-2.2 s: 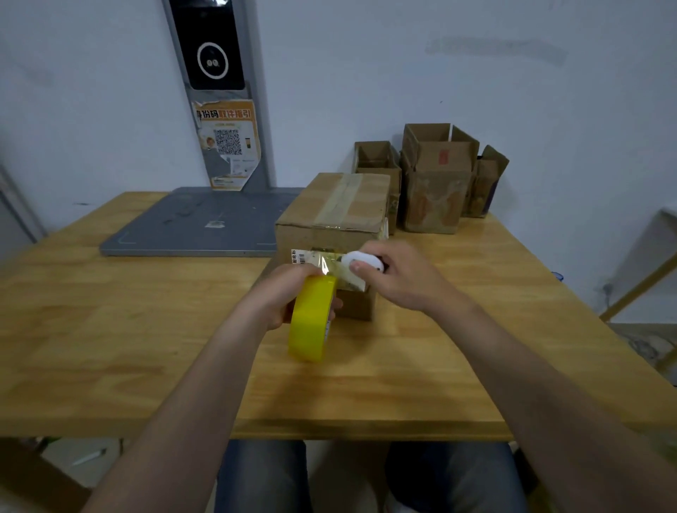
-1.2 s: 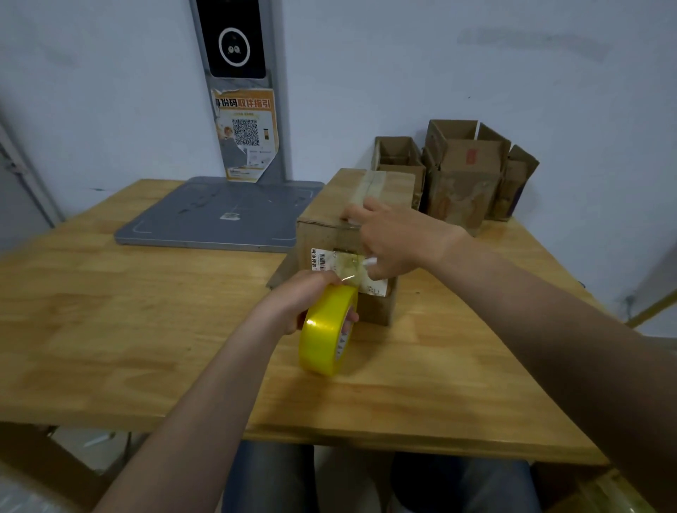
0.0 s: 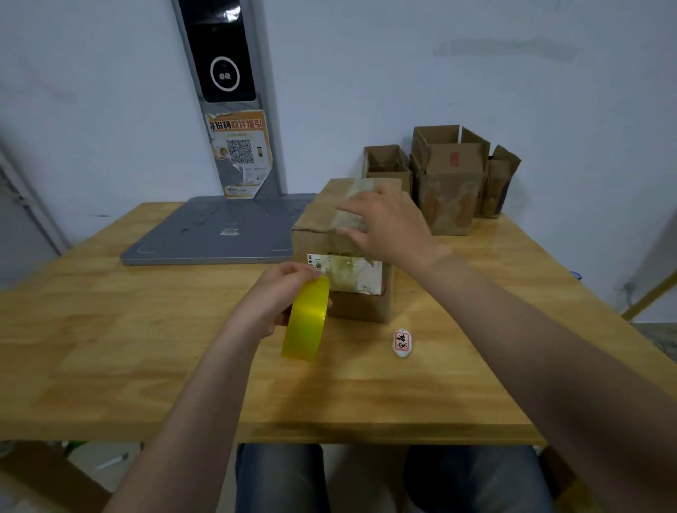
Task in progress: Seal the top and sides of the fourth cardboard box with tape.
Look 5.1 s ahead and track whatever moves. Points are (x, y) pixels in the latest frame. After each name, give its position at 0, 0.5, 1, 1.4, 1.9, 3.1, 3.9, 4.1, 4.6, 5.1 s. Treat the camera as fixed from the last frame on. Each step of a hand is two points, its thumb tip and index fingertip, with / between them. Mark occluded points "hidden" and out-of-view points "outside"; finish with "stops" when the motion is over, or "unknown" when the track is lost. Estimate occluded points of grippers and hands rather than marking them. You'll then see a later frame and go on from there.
taped cardboard box with labels: (345, 245) (345, 245) (345, 245) (345, 245) (345, 245) (345, 245) (345, 245) (345, 245) (345, 245) (359, 230)
yellow tape roll: (306, 317) (308, 312) (331, 299) (362, 255) (386, 262) (457, 248) (438, 231) (433, 227) stops
left hand: (319, 269)/(320, 270) (320, 264)/(319, 265) (332, 256)/(344, 248) (362, 222)/(371, 208) (373, 212)/(386, 200) (294, 200)/(295, 209) (305, 216)/(308, 221) (305, 215)/(318, 229) (385, 217)/(398, 205) (372, 222)/(368, 204)
right hand: (337, 227)/(337, 203) (332, 270)/(343, 221) (357, 232)/(391, 270) (356, 240)/(352, 247) (374, 238)/(368, 246) (440, 225)/(453, 248) (427, 199)/(451, 227) (424, 197)/(447, 224) stops

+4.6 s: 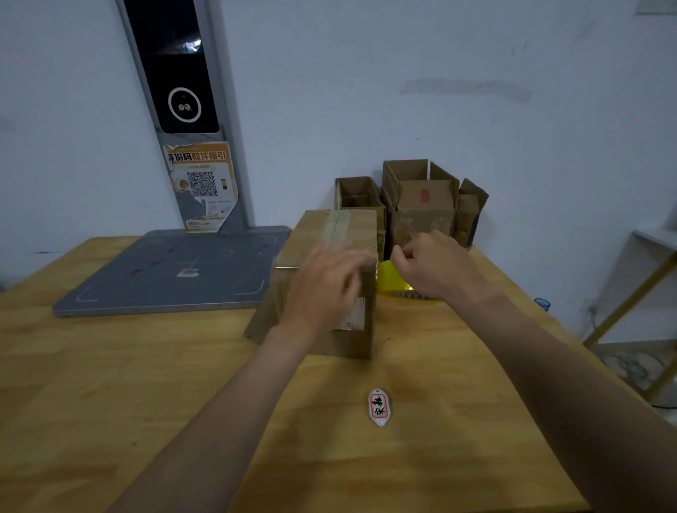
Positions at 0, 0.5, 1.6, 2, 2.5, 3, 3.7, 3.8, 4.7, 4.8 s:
taped cardboard box with labels: (327, 280) (326, 281) (329, 281) (326, 280) (322, 280) (320, 282) (318, 281) (317, 280) (293, 260) (274, 264)
yellow tape roll: (407, 279) (407, 276) (402, 269) (389, 272) (383, 279) (385, 287) (388, 285) (380, 285) (305, 323) (305, 323)
left hand: (354, 270)/(368, 255) (340, 275)/(336, 251) (350, 275)/(335, 239) (311, 264)/(288, 244) (270, 263)/(255, 251) (349, 272)/(339, 254) (349, 271)/(341, 255) (348, 270)/(340, 253) (268, 233)/(233, 202) (264, 215)/(232, 181)
right hand: (395, 246)/(420, 276) (392, 245)/(419, 274) (391, 247)/(416, 273) (383, 248)/(411, 276) (380, 250)/(405, 281) (368, 268)/(370, 258) (363, 273)/(375, 268) (357, 273)/(366, 270) (330, 269)/(317, 220) (323, 266)/(310, 207)

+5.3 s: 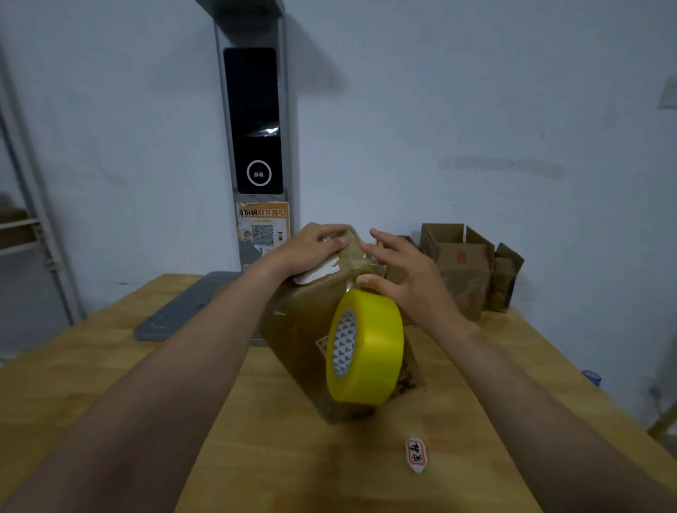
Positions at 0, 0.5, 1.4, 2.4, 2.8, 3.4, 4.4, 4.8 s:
yellow tape roll: (365, 347) (365, 347) (384, 354) (345, 368) (346, 369) (343, 368) (338, 367) (338, 365)
small white oval cutter: (416, 454) (416, 454) (416, 454) (416, 454) (413, 443) (417, 331) (393, 285) (370, 305)
left hand: (346, 237)/(347, 224) (361, 285)/(363, 247) (395, 316)/(361, 285) (357, 316)/(354, 344) (357, 313)/(354, 342) (356, 314)/(353, 340) (358, 318)/(355, 334) (356, 315)/(354, 328)
right hand: (358, 277)/(360, 239) (377, 279)/(380, 255) (368, 286)/(383, 282) (408, 392)/(430, 403) (395, 434)/(410, 440) (424, 325)/(412, 321) (383, 283)/(379, 280) (360, 305)/(364, 303)

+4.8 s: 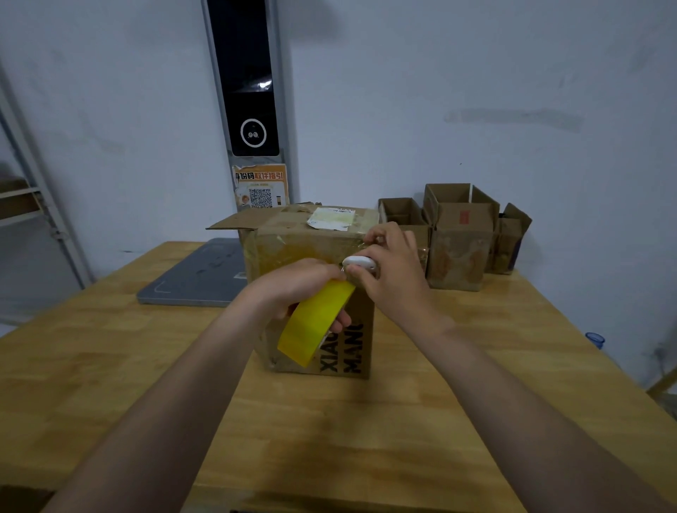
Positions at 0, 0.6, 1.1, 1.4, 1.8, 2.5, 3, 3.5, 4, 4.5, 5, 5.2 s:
taped cardboard box with labels: (314, 290) (314, 290) (314, 290) (314, 290) (314, 290) (313, 286) (328, 281) (315, 289) (347, 329) (400, 308) stops
yellow tape roll: (316, 322) (296, 335) (301, 349) (307, 336) (307, 329) (304, 324) (296, 324) (232, 266) (272, 303) (330, 288) (311, 256) (349, 255)
small white oval cutter: (360, 264) (386, 303) (470, 397) stops
left hand: (344, 275)/(344, 288) (324, 292)/(321, 305) (327, 305)/(326, 320) (332, 291)/(331, 306) (331, 285)/(329, 290) (326, 294)/(294, 281) (304, 297)/(274, 283) (266, 222)/(235, 212) (314, 282)/(282, 260) (366, 266)/(334, 253) (339, 221)/(317, 211) (354, 209)/(353, 203)
right hand: (349, 265)/(354, 263) (377, 306)/(381, 303) (417, 356)/(397, 331) (371, 226)/(375, 199) (330, 266)/(348, 230) (380, 258)/(368, 252) (382, 280)/(378, 269) (349, 247)/(366, 209) (368, 292)/(390, 258) (411, 272)/(417, 274) (385, 237)/(385, 236) (350, 233)/(346, 250)

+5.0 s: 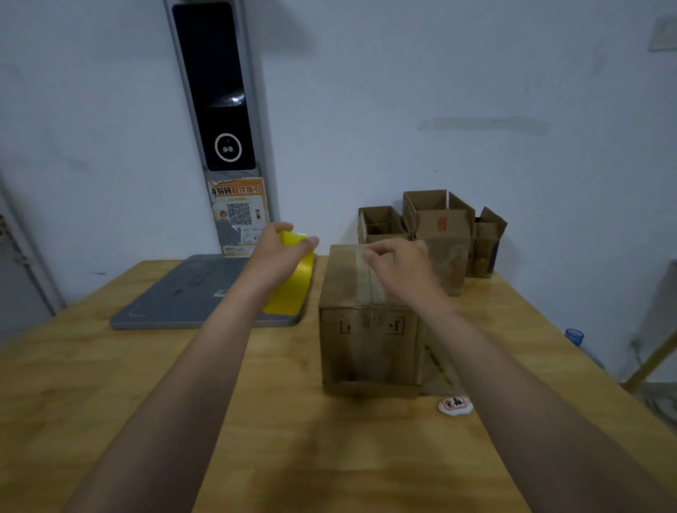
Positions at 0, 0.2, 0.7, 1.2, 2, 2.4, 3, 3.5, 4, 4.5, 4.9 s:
yellow tape roll: (289, 274) (326, 273) (371, 277) (444, 299) (440, 316) (445, 307) (464, 297) (458, 301) (464, 303) (455, 302) (437, 300)
left hand: (316, 237)/(293, 227) (329, 226)/(328, 218) (354, 212)/(353, 220) (386, 236)/(385, 248) (337, 269)/(341, 277) (310, 280)/(315, 289) (320, 294)/(324, 299) (313, 291)/(318, 298) (298, 297)/(303, 306) (301, 297)/(305, 304) (307, 291)/(322, 307)
right hand: (363, 251)/(363, 250) (324, 251)/(322, 268) (364, 241)/(352, 268) (445, 288)/(433, 286) (439, 331)/(426, 268) (454, 320)/(438, 265) (471, 303)/(455, 269) (471, 294)/(444, 269) (495, 307)/(477, 277) (487, 307)/(473, 286) (461, 313)/(450, 286)

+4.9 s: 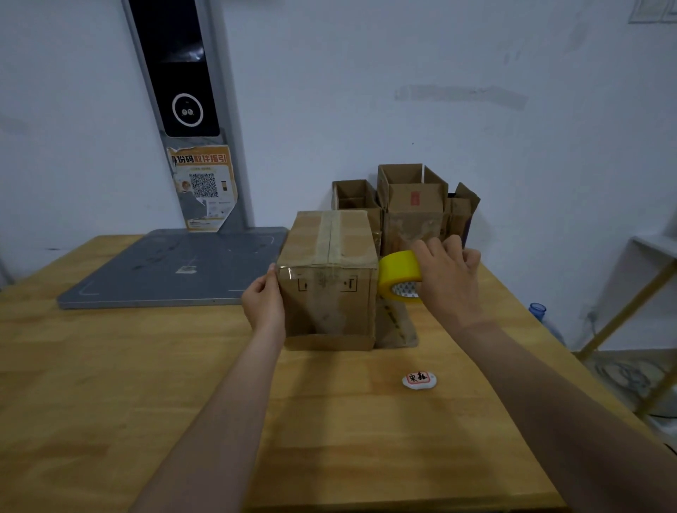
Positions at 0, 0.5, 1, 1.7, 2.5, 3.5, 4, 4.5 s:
taped cardboard box with labels: (329, 278) (329, 278) (299, 274) (300, 274) (297, 272) (296, 274) (282, 274) (282, 273)
yellow tape roll: (404, 276) (380, 278) (374, 282) (365, 282) (360, 283) (353, 283) (339, 290) (344, 279)
left hand: (270, 267)/(285, 284) (255, 262)/(254, 239) (346, 285)/(342, 255) (255, 248)/(270, 270) (332, 279)/(321, 240) (260, 236)/(271, 256) (311, 267)/(315, 246) (311, 264)/(315, 246)
right hand: (428, 289)/(418, 261) (406, 279)/(392, 256) (399, 283)/(382, 259) (392, 286)/(376, 260) (384, 288)/(370, 260) (374, 287)/(366, 265) (338, 302)/(333, 254) (343, 295)/(328, 252)

